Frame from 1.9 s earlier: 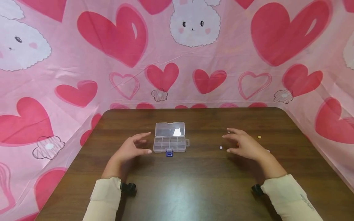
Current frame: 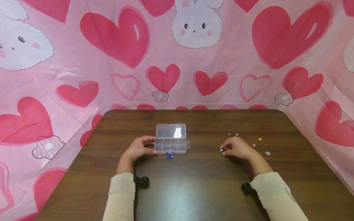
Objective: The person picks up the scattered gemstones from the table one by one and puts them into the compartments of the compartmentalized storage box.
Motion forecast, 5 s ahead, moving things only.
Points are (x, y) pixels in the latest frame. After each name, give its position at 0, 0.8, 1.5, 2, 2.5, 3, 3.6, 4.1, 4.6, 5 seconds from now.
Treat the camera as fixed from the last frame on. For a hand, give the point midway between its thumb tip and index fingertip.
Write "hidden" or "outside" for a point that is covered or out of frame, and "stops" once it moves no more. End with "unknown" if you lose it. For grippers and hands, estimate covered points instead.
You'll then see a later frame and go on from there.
small round white gemstone: (221, 150) (216, 149) (202, 140) (195, 137) (188, 134) (184, 134) (182, 137) (184, 141) (181, 143) (181, 143)
right hand: (223, 153) (216, 150) (202, 140) (195, 137) (188, 135) (184, 136) (183, 140) (183, 142) (186, 138) (189, 140)

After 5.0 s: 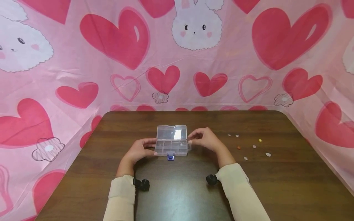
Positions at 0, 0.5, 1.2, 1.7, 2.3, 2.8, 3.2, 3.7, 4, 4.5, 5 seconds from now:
right hand: (189, 141) (193, 141) (202, 141) (212, 141) (224, 142) (231, 143) (236, 146) (244, 150) (247, 155) (247, 159) (246, 161)

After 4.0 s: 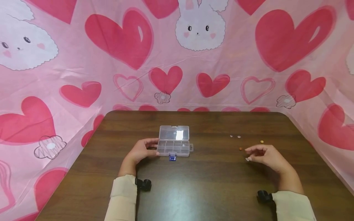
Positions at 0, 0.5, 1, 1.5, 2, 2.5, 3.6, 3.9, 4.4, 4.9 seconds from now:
small pale teardrop gemstone: (247, 160) (248, 159) (247, 159) (246, 157) (242, 150) (226, 145) (197, 139) (192, 138) (188, 139) (185, 139)
right hand: (249, 156) (249, 161) (248, 162) (247, 160) (243, 152) (228, 146) (198, 141) (193, 140) (187, 141) (184, 140)

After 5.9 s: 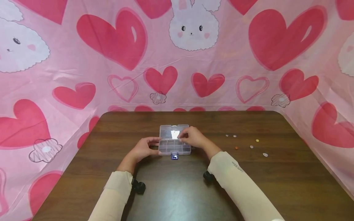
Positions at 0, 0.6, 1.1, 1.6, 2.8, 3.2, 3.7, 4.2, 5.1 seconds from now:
right hand: (179, 141) (179, 141) (183, 139) (187, 142) (204, 143) (210, 143) (222, 141) (231, 141) (248, 146)

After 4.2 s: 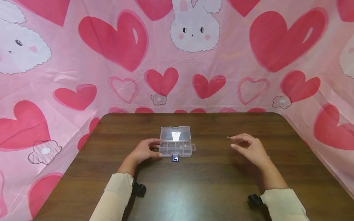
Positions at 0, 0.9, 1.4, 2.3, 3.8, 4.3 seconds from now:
larger oval white gemstone: (268, 157) hidden hidden (267, 156) (255, 151) (249, 149)
right hand: (232, 143) (249, 148) (260, 151) (269, 156) (256, 151) (250, 150)

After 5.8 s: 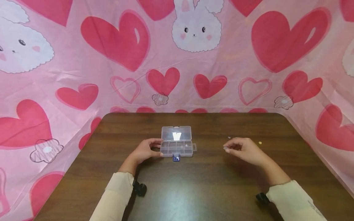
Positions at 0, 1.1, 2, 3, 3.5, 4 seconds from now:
larger oval white gemstone: (226, 149) (207, 150) (194, 145) (179, 138) (175, 141) (173, 144)
right hand: (226, 151) (207, 151) (193, 146) (178, 140) (173, 143) (172, 145)

